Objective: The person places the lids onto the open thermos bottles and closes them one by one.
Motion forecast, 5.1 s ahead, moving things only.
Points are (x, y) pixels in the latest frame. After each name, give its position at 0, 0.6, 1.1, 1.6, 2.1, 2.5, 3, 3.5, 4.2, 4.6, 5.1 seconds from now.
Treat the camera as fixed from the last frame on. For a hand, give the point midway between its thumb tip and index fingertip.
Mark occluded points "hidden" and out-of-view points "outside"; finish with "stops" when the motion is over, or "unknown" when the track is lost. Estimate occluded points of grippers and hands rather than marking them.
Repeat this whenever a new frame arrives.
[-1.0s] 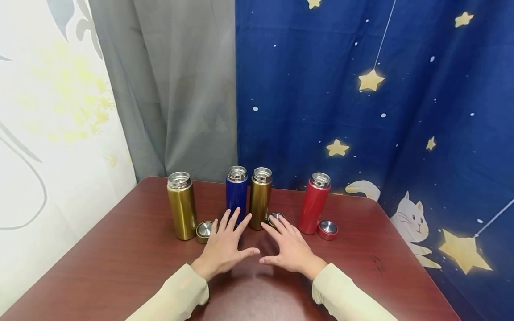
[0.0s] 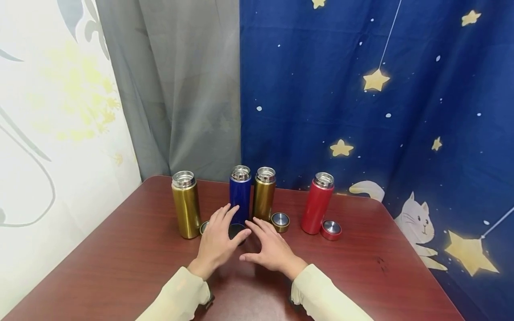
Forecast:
gold lid with steel top: (204, 228) (204, 228) (204, 228) (204, 228) (204, 228) (204, 228) (204, 228) (207, 232) (212, 230) (218, 226) (220, 213)
left hand: (239, 219) (221, 214) (200, 210) (178, 208) (174, 204) (177, 199) (180, 200) (180, 201) (181, 201) stops
right hand: (238, 239) (224, 238) (213, 236) (203, 231) (199, 229) (200, 229) (198, 230) (200, 231) (204, 228) (208, 225) (210, 211)

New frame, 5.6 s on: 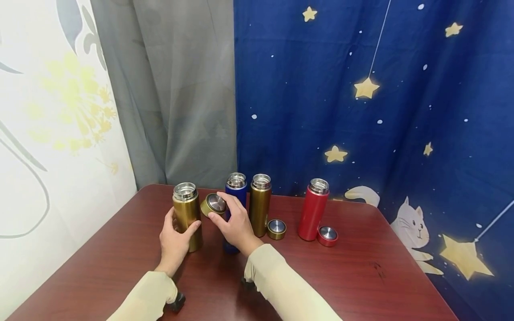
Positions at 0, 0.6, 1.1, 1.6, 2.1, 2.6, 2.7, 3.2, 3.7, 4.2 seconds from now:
gold thermos bottle: (188, 218) (191, 219) (195, 221) (196, 222) (196, 224) stops
gold lid with steel top: (214, 205) (213, 195) (209, 191) (208, 189) (203, 188) (195, 188) (195, 188) (194, 192) stops
left hand: (182, 214) (186, 215) (189, 216) (191, 218) (192, 220) stops
right hand: (208, 204) (208, 195) (203, 192) (202, 189) (199, 185) (191, 183) (190, 183) (190, 186) (187, 191) (188, 193)

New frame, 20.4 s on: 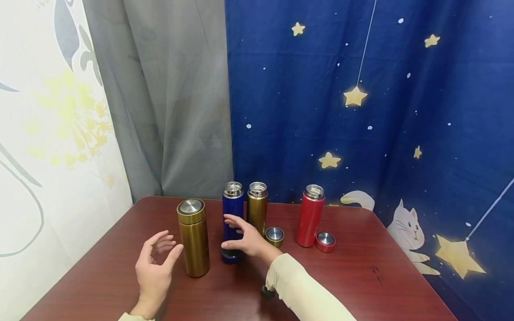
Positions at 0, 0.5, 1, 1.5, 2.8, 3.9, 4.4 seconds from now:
left hand: (168, 240) (189, 246) (214, 246) (228, 238) (225, 208) stops
right hand: (218, 229) (227, 237) (229, 244) (229, 245) (223, 249) (223, 256) (230, 254)

